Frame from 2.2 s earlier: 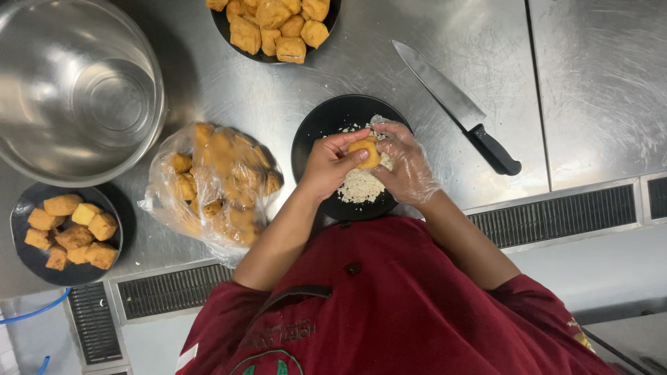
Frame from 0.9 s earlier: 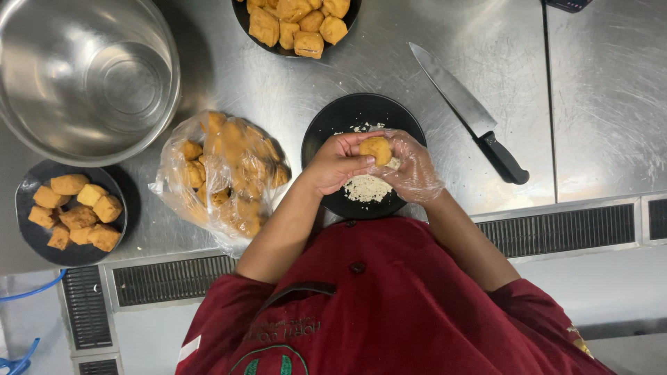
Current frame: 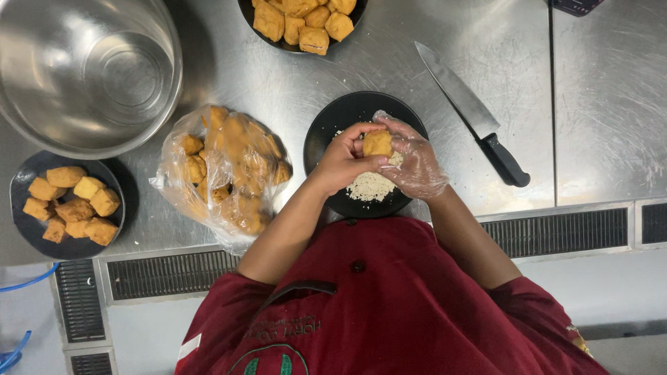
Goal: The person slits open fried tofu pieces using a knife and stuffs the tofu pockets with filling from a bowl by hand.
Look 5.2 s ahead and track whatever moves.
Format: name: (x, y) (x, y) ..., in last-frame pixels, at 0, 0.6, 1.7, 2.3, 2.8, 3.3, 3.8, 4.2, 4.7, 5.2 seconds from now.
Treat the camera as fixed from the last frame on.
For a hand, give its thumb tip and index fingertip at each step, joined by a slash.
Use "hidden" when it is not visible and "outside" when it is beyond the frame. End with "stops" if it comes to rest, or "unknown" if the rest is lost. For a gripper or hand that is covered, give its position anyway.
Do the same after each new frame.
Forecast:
left hand: (382, 161)/(384, 130) (365, 142)/(377, 144) (370, 155)/(371, 124) (366, 159)/(370, 126) (367, 164)/(374, 138) (374, 155)/(377, 137) stops

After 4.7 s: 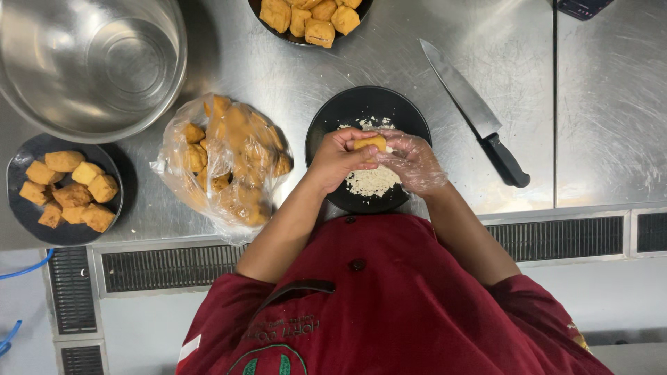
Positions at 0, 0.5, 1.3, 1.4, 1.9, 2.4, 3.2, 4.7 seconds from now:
left hand: (373, 148)/(376, 137) (371, 149)/(374, 137) (367, 126)/(368, 133) (372, 129)/(372, 138) (365, 126)/(365, 140) (370, 127)/(365, 144) (373, 130)/(377, 140) (361, 133)/(357, 144)
right hand: (378, 156)/(373, 144) (371, 163)/(378, 148) (370, 160)/(366, 143) (368, 161)/(369, 151) (363, 173)/(368, 145) (364, 171)/(370, 154) (370, 167)/(376, 140) (367, 178)/(365, 163)

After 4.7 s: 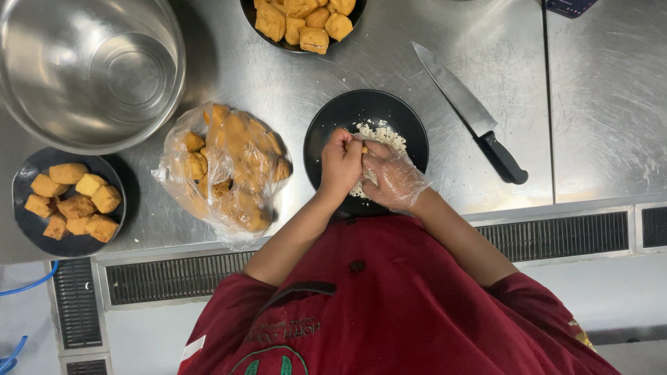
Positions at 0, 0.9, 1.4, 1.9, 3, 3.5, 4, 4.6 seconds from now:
left hand: (357, 137)/(354, 147) (361, 137)/(359, 146) (365, 142)/(364, 150) (363, 140)/(360, 146) (372, 146)/(378, 133) (378, 146)/(382, 134) (376, 145)/(380, 135) (373, 141)/(377, 132)
right hand: (364, 181)/(361, 166) (356, 178)/(355, 156) (365, 172)/(367, 156) (366, 173)/(366, 158) (382, 153)/(377, 143) (384, 154)/(381, 146) (381, 152)/(385, 150) (379, 154)/(379, 153)

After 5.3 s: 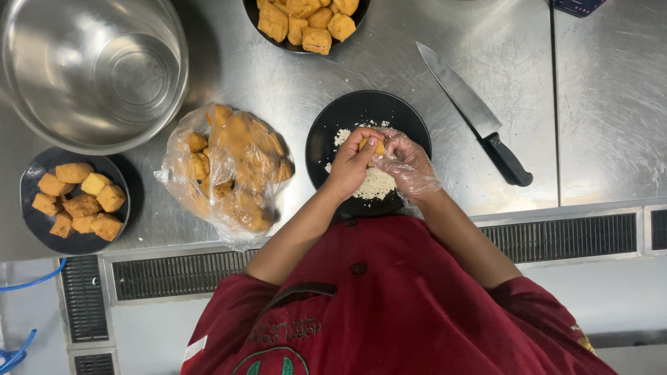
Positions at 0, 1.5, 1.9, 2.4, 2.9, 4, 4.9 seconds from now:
golden fried tofu cube: (372, 146) (370, 149) (375, 154) (368, 155) (363, 159) (372, 157) (359, 157)
left hand: (375, 140)/(382, 140) (379, 155)/(383, 133) (383, 158)/(386, 139) (365, 140)/(370, 138) (355, 133)/(370, 146) (364, 136)/(375, 145) (354, 132)/(363, 147)
right hand: (375, 160)/(387, 157) (385, 161)/(376, 150) (383, 164)/(391, 160) (377, 171)/(374, 147) (358, 181)/(365, 163) (365, 182)/(362, 166) (365, 169)/(357, 162)

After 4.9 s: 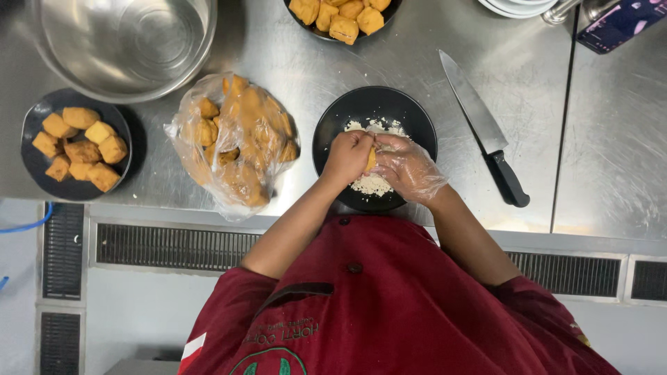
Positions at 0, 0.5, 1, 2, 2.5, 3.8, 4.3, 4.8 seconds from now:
right hand: (374, 172)/(367, 164) (381, 167)/(384, 158) (375, 172)/(376, 160) (360, 173)/(364, 151) (361, 175)/(368, 164) (360, 172)/(365, 141) (353, 175)/(358, 164) (352, 174)/(355, 154)

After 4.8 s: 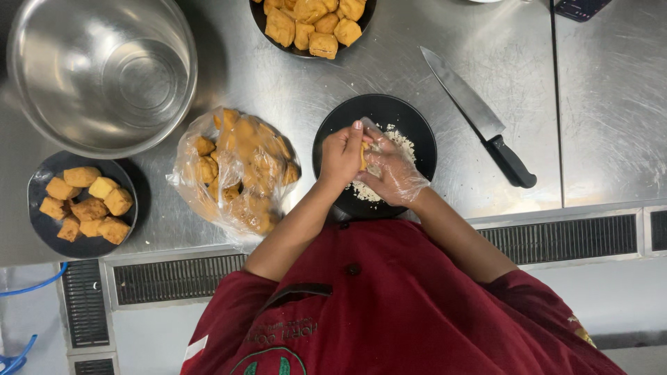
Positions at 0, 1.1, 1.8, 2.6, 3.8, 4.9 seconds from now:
golden fried tofu cube: (363, 155) (351, 153) (372, 156) (421, 46) (307, 16) (307, 16)
golden fried tofu cube: (114, 230) (114, 230) (114, 230) (114, 230) (152, 164) (297, 90)
chef's knife with black handle: (478, 118) (478, 118) (478, 118) hidden (504, 87) (398, 164)
left hand: (360, 123)/(369, 140) (351, 136)/(355, 134) (364, 138)/(367, 142) (347, 164)/(338, 146) (193, 158)/(164, 133) (264, 53)/(299, 73)
right hand: (356, 176)/(355, 156) (381, 157)/(384, 147) (360, 183)/(363, 147) (450, 56)/(452, 31) (505, 140)/(540, 110) (455, 232)/(453, 195)

